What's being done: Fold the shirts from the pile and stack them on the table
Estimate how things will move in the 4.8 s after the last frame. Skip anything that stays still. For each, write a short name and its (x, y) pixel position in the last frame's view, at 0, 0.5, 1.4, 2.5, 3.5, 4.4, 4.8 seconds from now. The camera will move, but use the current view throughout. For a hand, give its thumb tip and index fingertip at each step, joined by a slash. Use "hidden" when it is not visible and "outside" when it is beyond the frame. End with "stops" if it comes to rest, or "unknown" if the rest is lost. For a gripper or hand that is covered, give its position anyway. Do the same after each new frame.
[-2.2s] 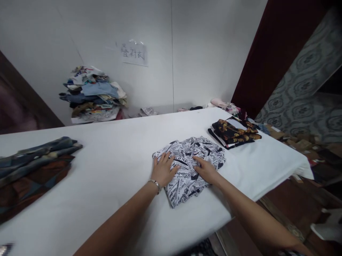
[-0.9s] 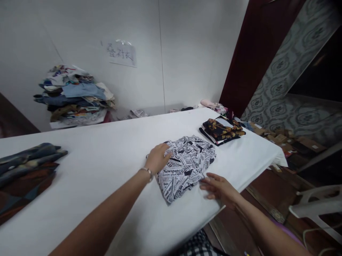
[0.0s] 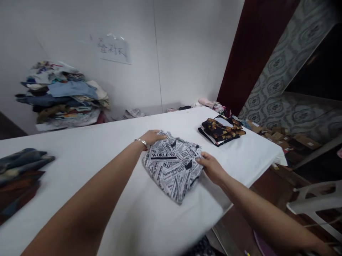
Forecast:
black-and-white newspaper print shirt: (174, 163) (151, 208) (155, 205) (148, 210) (139, 214) (192, 145) (223, 119)
right hand: (196, 160)/(199, 158) (191, 188)/(182, 173) (181, 171)/(175, 166) (163, 172)/(163, 163) (164, 182)/(156, 186) (201, 136)/(199, 134) (229, 115)/(226, 117)

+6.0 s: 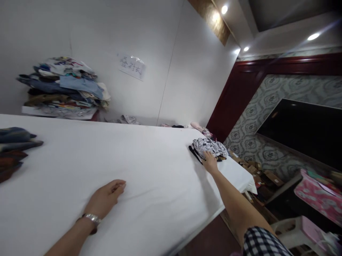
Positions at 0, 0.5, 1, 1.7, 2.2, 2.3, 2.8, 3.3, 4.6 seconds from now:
blue and yellow plaid shirt: (16, 138) (16, 138) (16, 138) outside (13, 148) (55, 158) (132, 182) (124, 192) (170, 161)
right hand: (205, 159)/(205, 152) (147, 198)/(142, 185) (124, 217)/(119, 209) (123, 217)/(117, 212) (132, 201)/(128, 188) (141, 188)/(139, 175) (148, 178)/(147, 175) (150, 183)/(147, 179) (234, 157)/(245, 141)

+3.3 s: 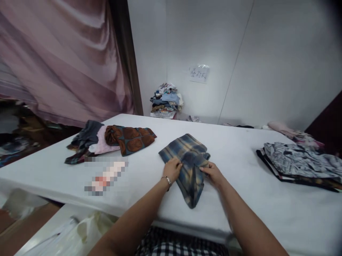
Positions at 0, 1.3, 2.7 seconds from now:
blue and yellow plaid shirt: (187, 162) (217, 145) (188, 153)
right hand: (205, 164)/(203, 161) (304, 149)/(329, 129) (211, 179)/(208, 180)

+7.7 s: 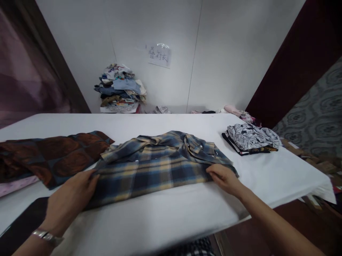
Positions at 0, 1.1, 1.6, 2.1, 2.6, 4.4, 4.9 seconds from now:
left hand: (100, 174)/(98, 173) (163, 126)/(164, 125) (128, 175)/(121, 166) (116, 180)/(117, 174) unknown
right hand: (212, 173)/(206, 172) (207, 166)/(203, 161) (208, 169)/(208, 173) (216, 176)/(213, 175) (217, 169)/(215, 169) (162, 124)/(162, 118) (150, 137)/(154, 137)

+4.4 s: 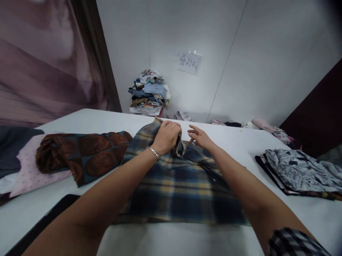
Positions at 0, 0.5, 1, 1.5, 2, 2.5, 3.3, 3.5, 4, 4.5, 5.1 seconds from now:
blue and yellow plaid shirt: (179, 181) (180, 184) (179, 183) (174, 183) (178, 187) (182, 192) (183, 185) (179, 185) (180, 185) (185, 201) (180, 197)
left hand: (175, 133)/(180, 135) (155, 182)/(164, 173) (144, 174)/(153, 172) (137, 151)/(143, 149) (131, 167)/(139, 166) (129, 193)/(137, 188) (152, 155)/(148, 152) (143, 152)/(140, 154) (156, 186)/(155, 178) (209, 246)/(212, 213) outside
right hand: (188, 135)/(188, 128) (172, 146)/(176, 145) (166, 136)/(168, 138) (195, 117)/(194, 117) (279, 212)/(269, 199) (269, 236)/(266, 240) (253, 168)/(251, 168) (253, 168)/(252, 164) (253, 207)/(251, 199) outside (265, 204)/(256, 190)

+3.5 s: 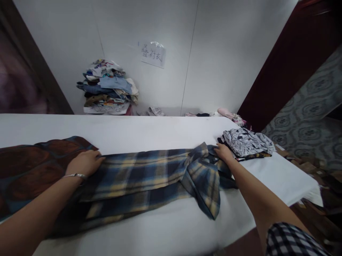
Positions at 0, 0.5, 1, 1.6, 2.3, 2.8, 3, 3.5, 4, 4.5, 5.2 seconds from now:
blue and yellow plaid shirt: (152, 180) (150, 180) (148, 191) (145, 189) (154, 176) (156, 176) (154, 176) (160, 172) (155, 171) (157, 170) (154, 175)
left hand: (105, 157)/(101, 159) (123, 188)/(122, 180) (175, 222)/(177, 194) (209, 250)/(214, 245) (128, 158)/(131, 153) (127, 139)/(124, 143) (132, 108)/(130, 113) (153, 147)/(152, 138) unknown
right hand: (216, 149)/(215, 146) (214, 179)/(213, 173) (264, 208)/(264, 205) (221, 174)/(214, 164) (208, 160)/(203, 158) (205, 146)/(203, 147) (201, 136)/(200, 138) (199, 146)/(196, 145) (198, 177)/(194, 169) (214, 191)/(209, 180) (152, 237)/(146, 207)

